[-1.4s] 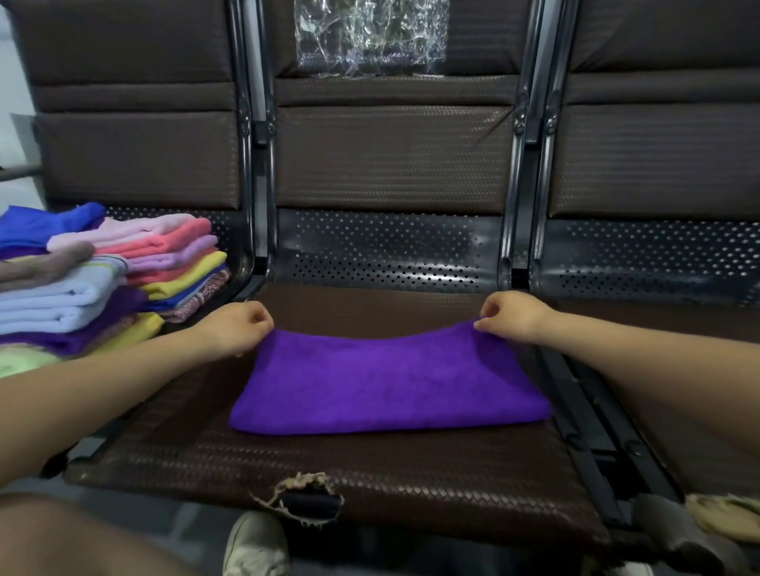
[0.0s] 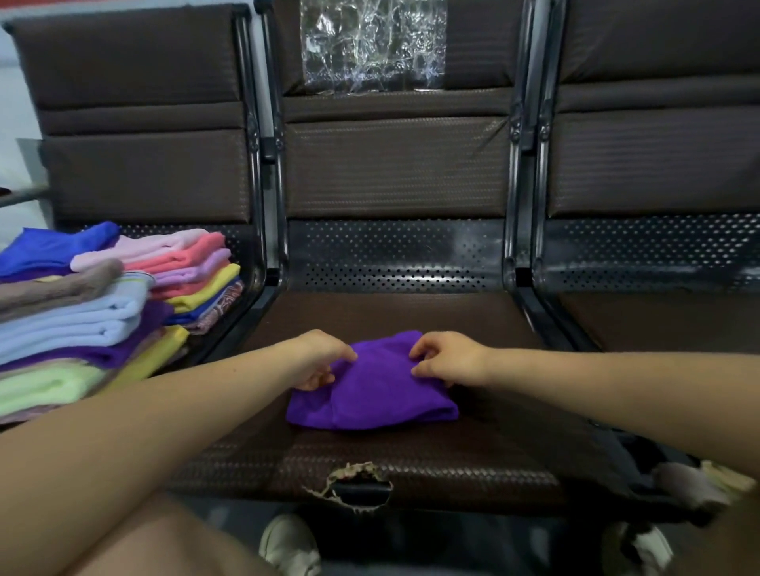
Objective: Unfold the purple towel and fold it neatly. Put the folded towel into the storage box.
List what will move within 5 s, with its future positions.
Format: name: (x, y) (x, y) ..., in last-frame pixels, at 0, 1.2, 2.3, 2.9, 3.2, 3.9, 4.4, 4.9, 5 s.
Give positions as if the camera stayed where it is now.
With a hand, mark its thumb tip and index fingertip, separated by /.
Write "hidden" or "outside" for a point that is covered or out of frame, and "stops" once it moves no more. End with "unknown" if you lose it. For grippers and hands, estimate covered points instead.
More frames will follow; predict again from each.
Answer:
purple towel: (375, 384) (318, 296) (85, 301) (90, 318) (91, 319) outside outside outside outside
light blue and green towel stack: (74, 342) (74, 342) (74, 342) (66, 386) (68, 385) outside outside outside outside
left hand: (357, 358)/(341, 360) (268, 286)/(265, 287) (0, 292)/(17, 321) outside/(27, 342) outside/(38, 355) outside outside unknown
right hand: (410, 370)/(408, 360) (340, 270)/(336, 271) (51, 291)/(100, 328) (88, 303)/(87, 328) (93, 304)/(78, 329) outside outside unknown

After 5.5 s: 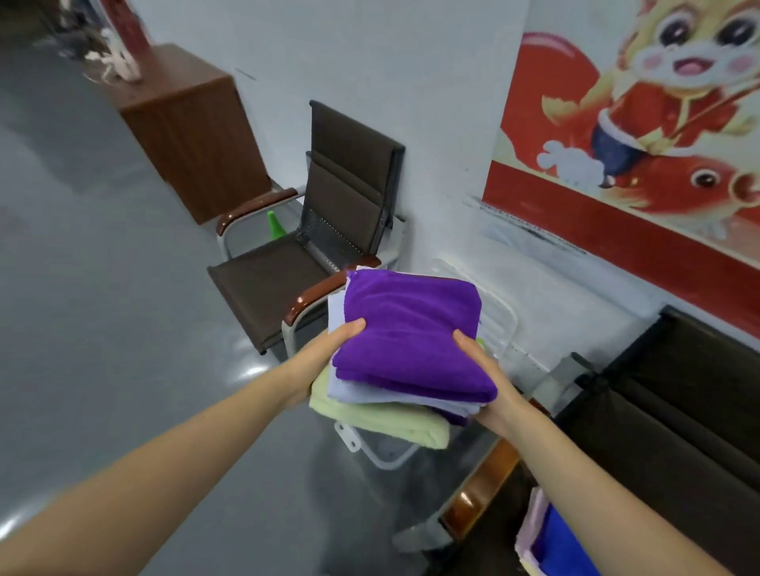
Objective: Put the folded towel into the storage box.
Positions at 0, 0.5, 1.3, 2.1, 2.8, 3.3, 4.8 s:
purple towel: (412, 334) (425, 281) (432, 373) (419, 370) (415, 361) stops
light blue and green towel stack: (386, 409) (388, 306) (406, 389) (422, 383) stops
blue-topped towel stack: (556, 544) (556, 544) (556, 544) (556, 544) (556, 544) (573, 546) (558, 553)
left hand: (371, 322)/(378, 328) (392, 231)/(399, 241) (416, 347)/(417, 353) (422, 330)/(422, 331) (526, 413)/(531, 416) (580, 523)/(542, 495) (566, 525)/(559, 531)
right hand: (448, 332)/(435, 334) (429, 248)/(428, 264) (434, 365)/(428, 369) (444, 362)/(442, 369) (587, 470)/(567, 463) (604, 555)/outside (592, 558)/(575, 566)

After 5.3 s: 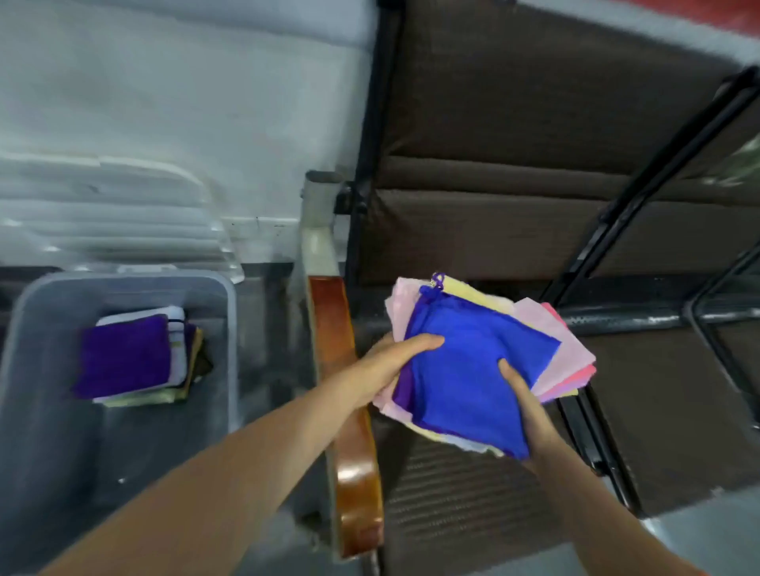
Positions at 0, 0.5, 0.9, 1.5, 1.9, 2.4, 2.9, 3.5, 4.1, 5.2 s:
blue-topped towel stack: (469, 371) (61, 409) (137, 458) (115, 460) (127, 458) stops
pink-topped towel stack: (563, 354) (563, 354) (563, 354) (563, 354) (563, 354) (563, 354) (516, 351) (507, 321) (188, 301) (136, 457)
left hand: (446, 341)/(442, 337) (10, 385)/(44, 385) (106, 449)/(114, 452) (91, 444)/(75, 442) (70, 375)/(93, 391) (463, 356)/(468, 372) (517, 339)/(489, 349) (490, 304)/(501, 322) outside/(69, 306) (61, 474)/(23, 473)
right hand: (493, 361)/(471, 363) (67, 385)/(120, 392) (141, 439)/(169, 445) (136, 446)/(159, 444) (203, 370)/(184, 387) (570, 317)/(561, 327) (539, 332)/(544, 336) (551, 307)/(537, 308) (212, 289)/(203, 291) (111, 471)/(153, 459)

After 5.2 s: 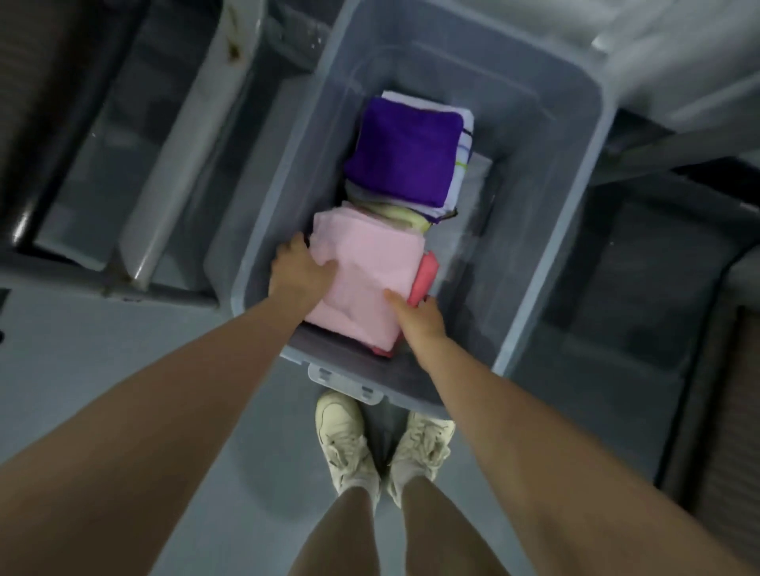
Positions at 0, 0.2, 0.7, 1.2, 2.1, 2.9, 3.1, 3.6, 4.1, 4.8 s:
pink-topped towel stack: (366, 277) (378, 294) (360, 294) stops
yellow-topped towel stack: outside outside outside outside outside (527, 112) (439, 193) (430, 109) (433, 52) (433, 52)
white storage box lid: (552, 19) (552, 19) (552, 19) (552, 19) (552, 19) (552, 19) (552, 19) (552, 19) (552, 19) outside
left hand: (338, 261)/(301, 239) (395, 214)/(360, 199) unknown
right hand: (385, 287)/(410, 294) (473, 283)/(468, 296) outside outside outside (691, 90)/(645, 135) (513, 193)/(503, 217) (452, 149)/(457, 147) (552, 26)/(541, 37) outside

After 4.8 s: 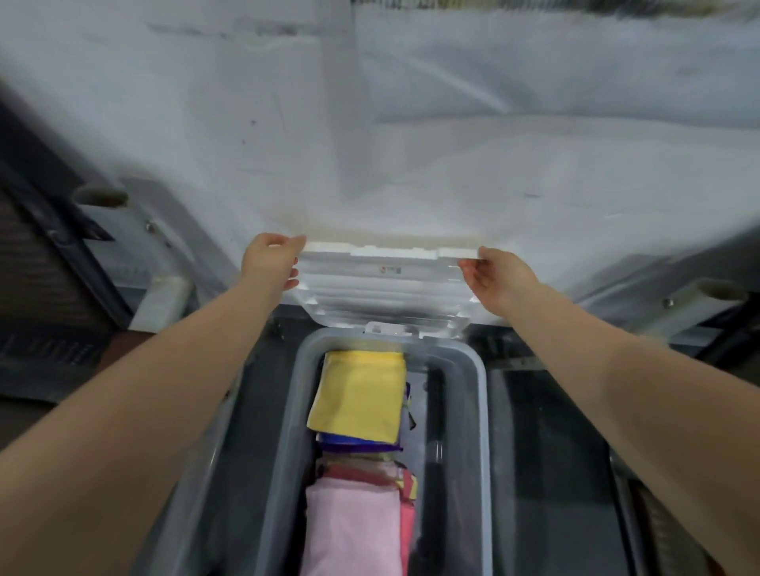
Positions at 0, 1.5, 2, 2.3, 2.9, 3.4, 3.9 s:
white storage box lid: (386, 287) (383, 454) (381, 433) (382, 430) (383, 422) (382, 439) (379, 448)
left hand: (301, 236)/(290, 242) outside outside/(261, 575) outside outside/(268, 562) outside outside
right hand: (474, 251)/(468, 256) outside outside outside outside outside outside

